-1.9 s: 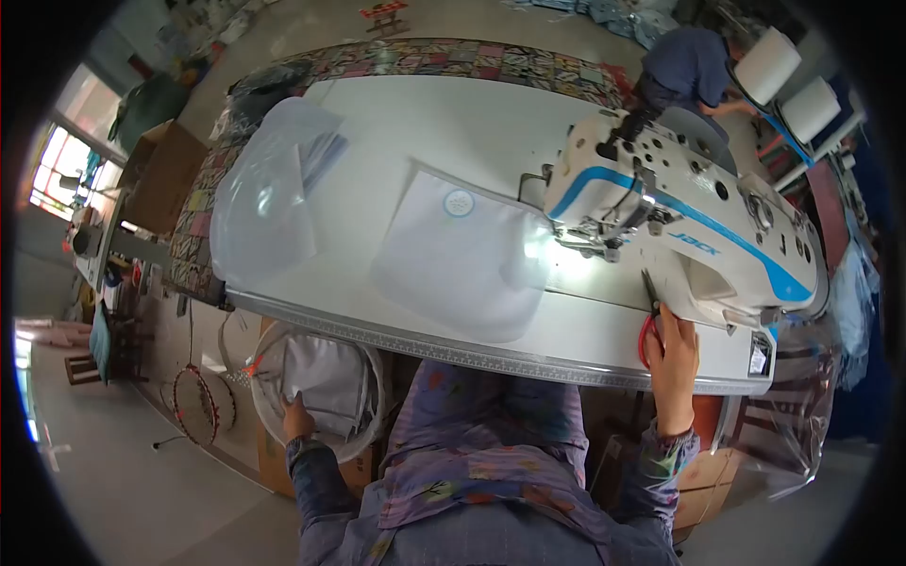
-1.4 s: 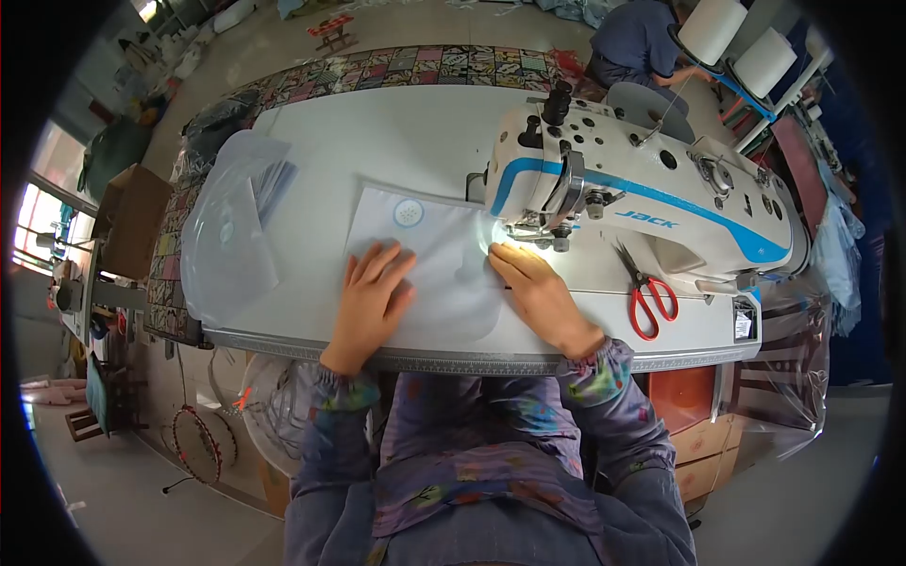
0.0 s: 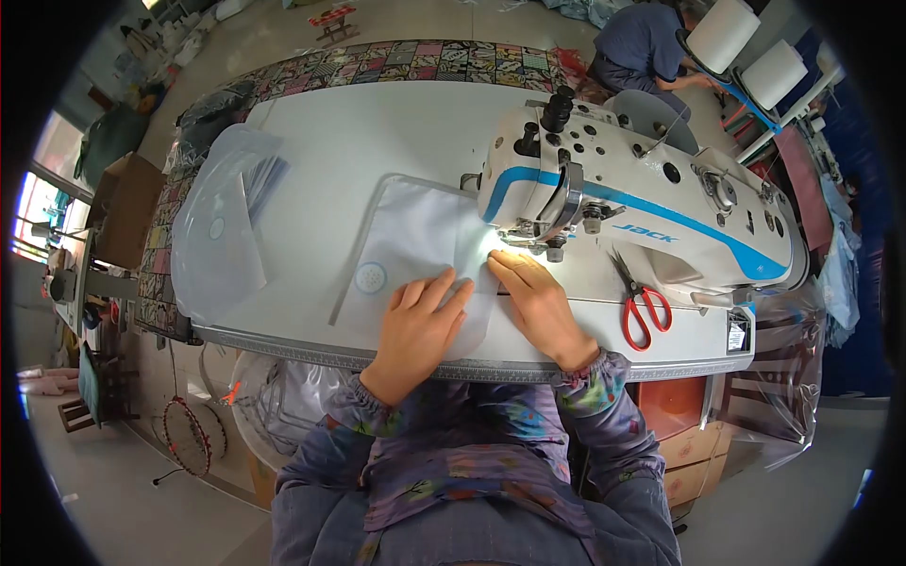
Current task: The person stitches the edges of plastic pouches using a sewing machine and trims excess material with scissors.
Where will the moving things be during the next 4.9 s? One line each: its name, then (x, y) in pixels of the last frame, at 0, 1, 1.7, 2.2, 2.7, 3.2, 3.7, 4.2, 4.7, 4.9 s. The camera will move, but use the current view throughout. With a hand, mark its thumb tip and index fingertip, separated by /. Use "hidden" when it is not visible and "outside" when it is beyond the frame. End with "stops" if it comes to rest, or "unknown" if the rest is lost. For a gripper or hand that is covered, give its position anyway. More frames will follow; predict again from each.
translucent plastic pouch: (419, 265) (417, 210) (428, 238) (421, 196) (403, 171) stops
translucent plastic pouch: (217, 231) (217, 231) (217, 231) (216, 234) (389, 307) (420, 313) (418, 288) (426, 254) (426, 216) (426, 208)
left hand: (456, 315)/(470, 286) (448, 267)/(476, 246) (367, 262)/(359, 243) (248, 252)/(245, 254) (457, 349)/(446, 345) (480, 284)/(495, 256) (482, 262)/(485, 250) (472, 321)/(487, 306) (470, 276)/(488, 267) (471, 260)/(493, 245)
right hand: (516, 294)/(495, 258) (514, 297)/(494, 259) (519, 317)/(501, 294) (519, 285)/(499, 252) (446, 298)/(444, 262) (496, 301)/(501, 270) (499, 304)/(502, 274) (501, 295)/(502, 270) (500, 276)/(502, 253) (499, 272)/(500, 250)

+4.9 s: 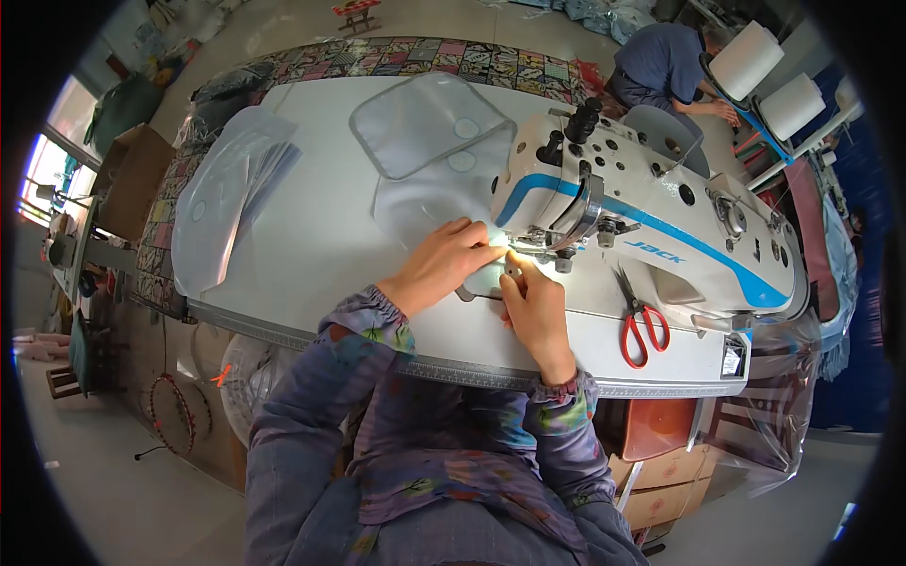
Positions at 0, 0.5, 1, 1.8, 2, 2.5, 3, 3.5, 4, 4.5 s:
red-handled scissors: (637, 316) (637, 316) (527, 342) (511, 365) (596, 337) (653, 318) stops
translucent plastic pouch: (428, 123) (428, 123) (303, 120) (238, 359) (284, 384) stops
translucent plastic pouch: (436, 207) (428, 207) (411, 263) (411, 263) (411, 263) (415, 266) (425, 257) (428, 212) (423, 262) (437, 228)
left hand: (477, 263)/(500, 250) (490, 281)/(507, 267) (251, 137)/(261, 124) (235, 393)/(236, 381) (265, 407)/(266, 398) (322, 273)/(324, 250) (411, 307)/(416, 272) (415, 257)/(430, 234) (445, 338)/(454, 308) (453, 294)/(469, 278)
right hand: (504, 278)/(506, 256) (599, 311)/(606, 289) (524, 382)/(523, 322) (503, 365)/(506, 334) (594, 345)/(603, 318) (509, 295)/(494, 264) (515, 299)/(499, 271) stops

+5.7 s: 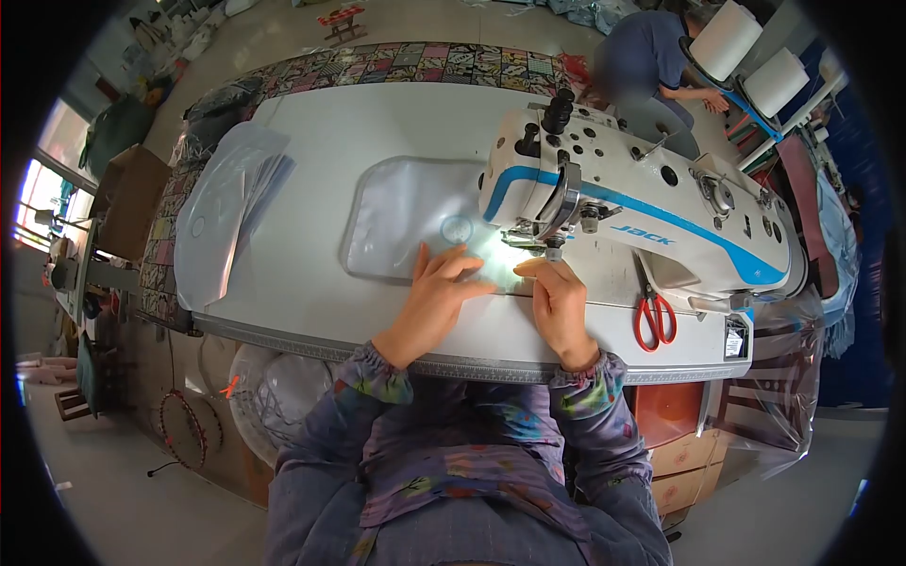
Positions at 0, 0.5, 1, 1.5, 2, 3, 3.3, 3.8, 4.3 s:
translucent plastic pouch: (420, 222) (410, 181) (390, 167) stops
translucent plastic pouch: (212, 219) (212, 219) (203, 226) (243, 234) (402, 305) (416, 295) (406, 286) (397, 263) (421, 224)
left hand: (458, 294)/(490, 292) (459, 236)/(481, 232) (230, 244)/(227, 250) (294, 240)/(289, 225) (461, 332)/(472, 312) (488, 276)/(496, 250) (485, 304)/(484, 289) (462, 327)/(488, 314) (466, 286)/(491, 277)
right hand: (539, 280)/(519, 269) (545, 282)/(526, 272) (535, 280)/(517, 271) (439, 316)/(427, 280) (479, 287)/(474, 264) (499, 312)/(501, 285) (497, 313)/(500, 283) (500, 303)/(503, 274) (503, 279)/(502, 258)

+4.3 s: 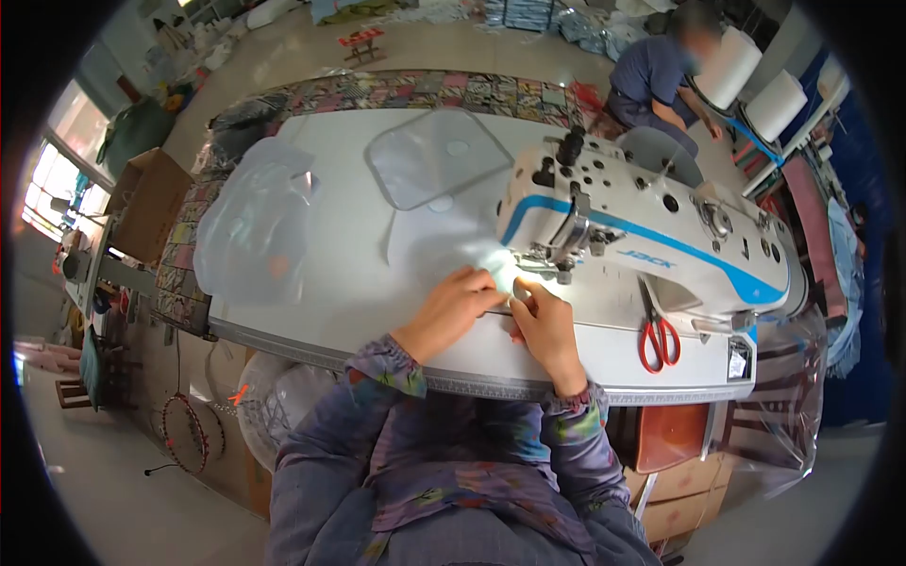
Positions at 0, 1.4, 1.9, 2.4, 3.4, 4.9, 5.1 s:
red-handled scissors: (655, 327) (634, 330) (382, 308) (372, 266) (495, 357) (641, 342) (641, 342)
translucent plastic pouch: (436, 158) (354, 154) (207, 242) (190, 280) (285, 410) (315, 395) (315, 395)
translucent plastic pouch: (446, 243) (308, 284) (308, 284) (308, 284) (308, 284) (448, 286) (451, 270)
left hand: (480, 307)/(503, 299) (353, 159)/(354, 155) (235, 194)/(249, 172) (236, 248)/(242, 221) (283, 438)/(283, 431) (454, 318)/(446, 274) (453, 303)/(460, 272)
right hand: (515, 301)/(515, 282) (633, 346)/(645, 317) (393, 308)/(363, 290) (375, 263)/(362, 247) (484, 367)/(484, 342) (526, 319)/(508, 295) (526, 319)/(508, 291)

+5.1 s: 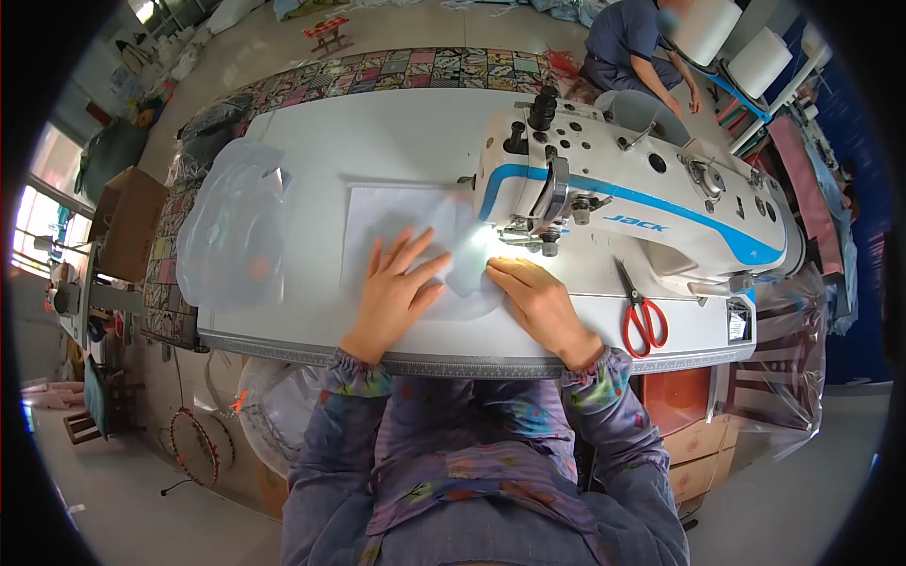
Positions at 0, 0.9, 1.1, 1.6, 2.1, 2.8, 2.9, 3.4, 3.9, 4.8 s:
translucent plastic pouch: (422, 255) (411, 254) (425, 266) (427, 226) (413, 215) (417, 232) (415, 223) (411, 185) (406, 173) (406, 173)
translucent plastic pouch: (234, 231) (234, 231) (234, 231) (234, 231) (234, 231) (234, 231) (234, 231) (234, 231) (228, 230) (419, 316)
left hand: (437, 285)/(441, 253) (442, 294)/(452, 264) (457, 310)/(461, 278) (451, 286)/(466, 272) (440, 279)/(469, 254) (463, 300)/(489, 298) (463, 290)/(490, 289) (466, 248)/(489, 246) (274, 259)/(268, 259) (480, 286)/(485, 257)
right hand: (514, 294)/(493, 268) (513, 294)/(493, 259) (514, 293)/(494, 259) (513, 292)/(494, 260) (513, 292)/(491, 257) (527, 282)/(507, 263) (531, 279)/(511, 264) (531, 279)/(511, 264) (501, 297)/(480, 281) (492, 309)/(495, 276)

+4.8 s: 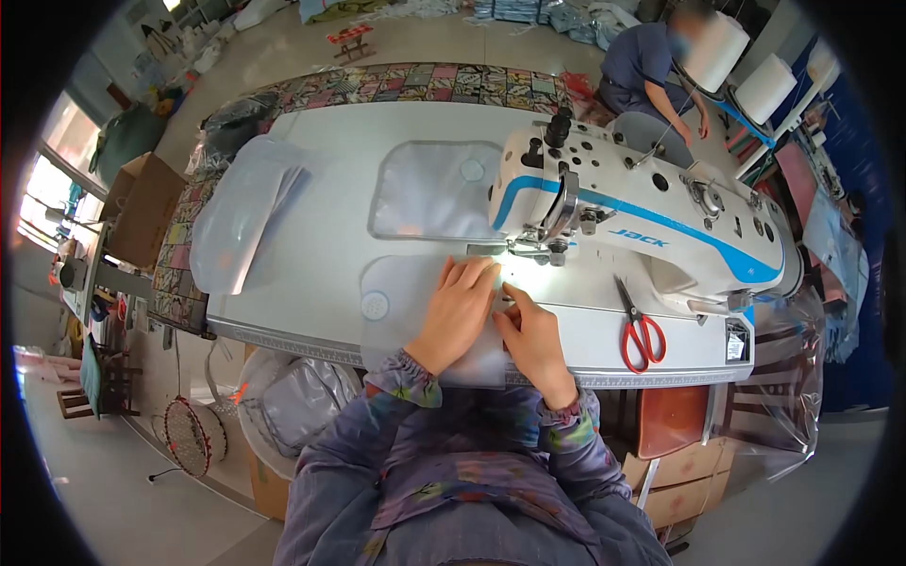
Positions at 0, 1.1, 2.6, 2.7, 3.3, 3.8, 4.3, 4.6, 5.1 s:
red-handled scissors: (637, 324) (637, 324) (637, 324) (637, 324) (465, 323) (380, 295) (611, 318) (638, 309) (638, 309)
translucent plastic pouch: (435, 191) (435, 191) (435, 191) (435, 191) (287, 166) (271, 270) (314, 405) (295, 386) (295, 386)
translucent plastic pouch: (429, 318) (441, 271) (420, 254) (418, 250) (391, 279) (391, 279) (391, 279) (424, 283) (435, 248)
left hand: (489, 293)/(496, 266) (480, 329)/(482, 317) (502, 283)/(510, 269) (497, 282)/(506, 271) (257, 182)/(268, 159) (259, 316)/(264, 292) (296, 424)/(293, 413) (338, 307)/(336, 292) (445, 301)/(453, 273)
right hand: (499, 316)/(503, 285) (504, 308)/(508, 283) (544, 295)/(542, 276) (596, 307)/(600, 286) (473, 357)/(461, 308) (371, 303)/(367, 287) (627, 328)/(626, 302) (519, 302)/(501, 271) (519, 299)/(499, 266)

